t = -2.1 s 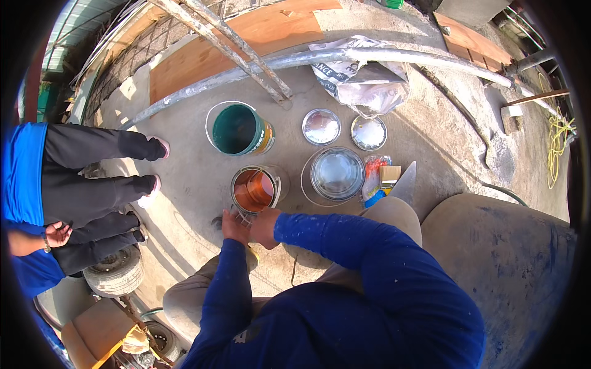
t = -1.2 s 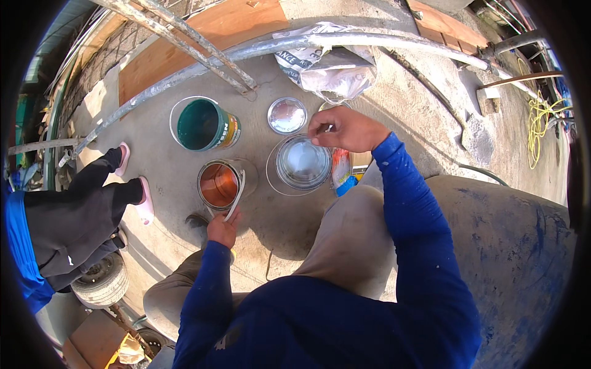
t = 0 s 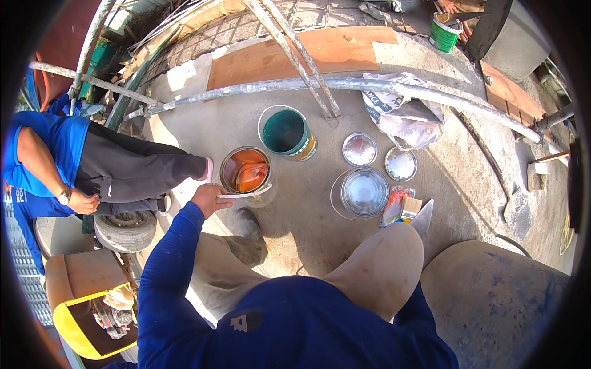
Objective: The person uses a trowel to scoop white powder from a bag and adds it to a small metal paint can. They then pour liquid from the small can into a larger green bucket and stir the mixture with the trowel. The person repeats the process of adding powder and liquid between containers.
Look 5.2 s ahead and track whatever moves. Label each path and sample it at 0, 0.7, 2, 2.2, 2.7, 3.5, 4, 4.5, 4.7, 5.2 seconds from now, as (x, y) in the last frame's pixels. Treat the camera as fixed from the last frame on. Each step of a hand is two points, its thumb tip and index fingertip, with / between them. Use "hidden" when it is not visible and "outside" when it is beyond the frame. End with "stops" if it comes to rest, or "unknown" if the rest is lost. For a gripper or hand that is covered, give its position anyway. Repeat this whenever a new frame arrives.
metal can of amber liquid: (248, 175) (257, 156) (256, 148) stops
wooden-handled trowel: (422, 221) (440, 147) (315, 167) (317, 164) (322, 152) (310, 141) (313, 151) (326, 153) (333, 153) (314, 145)
left hand: (220, 189)/(224, 191) (236, 164)/(241, 166) (246, 144)/(251, 149) (248, 143)/(254, 147) (252, 140)/(257, 143) (249, 140)/(254, 144) (249, 140)/(255, 144) (249, 139)/(254, 144) stops
right hand: (405, 246)/(410, 246) (429, 191)/(433, 187) (348, 199)/(354, 189) (350, 194)/(353, 182) (353, 180)/(357, 172) (353, 150)/(350, 144) (344, 148)/(347, 145) (363, 157)/(365, 154) (379, 159)/(372, 152) (354, 180)/(361, 167)

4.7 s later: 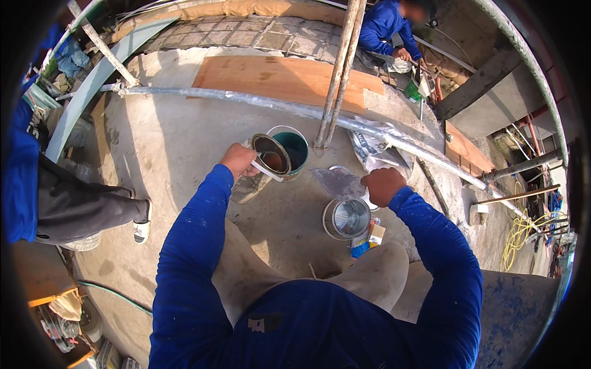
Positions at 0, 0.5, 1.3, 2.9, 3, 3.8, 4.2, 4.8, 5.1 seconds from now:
wooden-handled trowel: (342, 183) (327, 174) (323, 188) (316, 176) (316, 175) (327, 170) (321, 190) (329, 183) (333, 187)
right hand: (375, 192)/(367, 186) (354, 206)/(358, 197) (349, 212)/(354, 211) (339, 195)/(342, 193) (338, 194)/(341, 191) (337, 196)/(336, 203) (336, 201)/(335, 213) (347, 194)/(345, 208) (351, 199)/(350, 211)

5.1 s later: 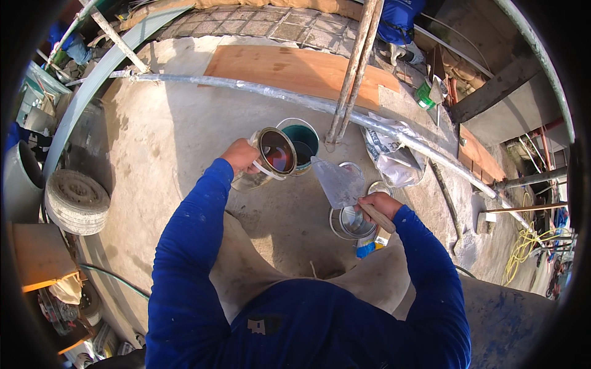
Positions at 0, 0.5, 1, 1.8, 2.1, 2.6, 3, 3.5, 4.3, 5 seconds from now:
wooden-handled trowel: (342, 184) (348, 167) (333, 187) (325, 181) (330, 178) (330, 175) (336, 160) (332, 161) stops
left hand: (257, 153)/(258, 157) (256, 152)/(257, 155) (257, 151)/(257, 154) (260, 152)/(261, 153) (260, 150)/(262, 153) (267, 148)/(268, 154) (267, 154)/(270, 158) (263, 153)/(265, 159) (256, 155)/(257, 160) (246, 162)/(248, 165)
right hand: (359, 199)/(357, 210) (365, 211)/(366, 194) (366, 224)/(361, 203) (360, 213)/(353, 193) (362, 204)/(354, 188) (358, 205)/(354, 189) (357, 197)/(356, 181) (347, 199)/(348, 185) stops

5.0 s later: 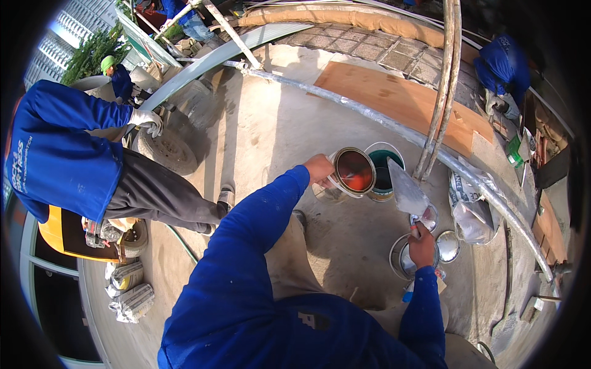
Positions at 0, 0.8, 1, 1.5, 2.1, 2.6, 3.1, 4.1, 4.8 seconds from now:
metal can of amber liquid: (349, 173) (336, 183) (334, 187) (336, 195) (307, 192) (316, 189) stops
wooden-handled trowel: (410, 196) (402, 193) (402, 194) (403, 196) (387, 192) (395, 194) (394, 193) stops
left hand: (333, 172)/(335, 175) (313, 177)/(314, 180) (310, 180)/(312, 184) (309, 189)/(310, 190) (299, 190)/(293, 190) (313, 182)/(299, 186) (314, 179)/(300, 184) (304, 184)/(298, 174) (304, 184)/(297, 174)
right hand: (411, 237)/(418, 224) (407, 236)/(413, 223) (406, 237)/(412, 224) (405, 237)/(411, 223) (400, 235)/(404, 221) stops

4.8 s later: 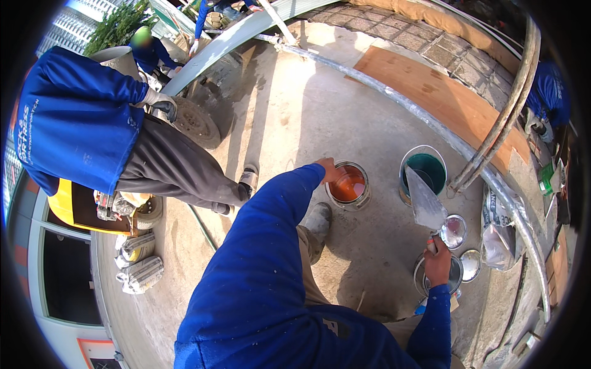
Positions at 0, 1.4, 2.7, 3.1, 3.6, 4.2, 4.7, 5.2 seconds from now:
metal can of amber liquid: (348, 185) (350, 186) (362, 190) stops
wooden-handled trowel: (427, 204) (425, 207) (444, 220) (449, 228) (425, 227) (417, 243) (427, 236) (410, 248)
left hand: (336, 177)/(329, 164) (341, 178)/(333, 157) (385, 158)/(385, 141) (400, 153)/(398, 138) (412, 157)/(410, 151) (415, 155)/(416, 155) stops
right hand: (428, 252)/(435, 237) (427, 252)/(435, 237) (440, 266)/(447, 252) (439, 270)/(447, 258) (430, 262)/(417, 260) (424, 282)/(410, 280) (427, 274)/(416, 273) (412, 281)/(402, 283)

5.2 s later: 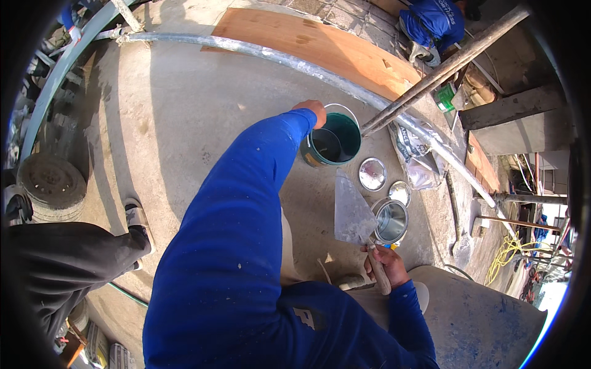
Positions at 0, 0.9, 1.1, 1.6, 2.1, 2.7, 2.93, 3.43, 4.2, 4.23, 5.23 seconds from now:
wooden-handled trowel: (354, 216) (360, 212) (365, 207) (373, 197) (382, 195) (343, 196) (340, 205) (348, 201) (458, 233) (452, 231) (401, 256)
left hand: (317, 116)/(315, 116) (321, 115)/(320, 114) (319, 115)/(318, 114) (315, 113)/(312, 111) (313, 105)/(304, 104) (315, 109)/(309, 107) (313, 110)/(310, 109) (311, 109)/(309, 109) (296, 99)/(294, 93) (296, 99)/(295, 94) (356, 208)/(353, 206)
right hand: (376, 247)/(363, 250) (382, 244)/(370, 245) (384, 239)/(372, 240) (382, 237)/(372, 236) (382, 234)/(375, 235) (359, 226)/(344, 230) (358, 237)/(345, 241) (362, 236)/(349, 239) (433, 262)/(437, 253) (427, 262)/(432, 254) (388, 268)/(389, 267)

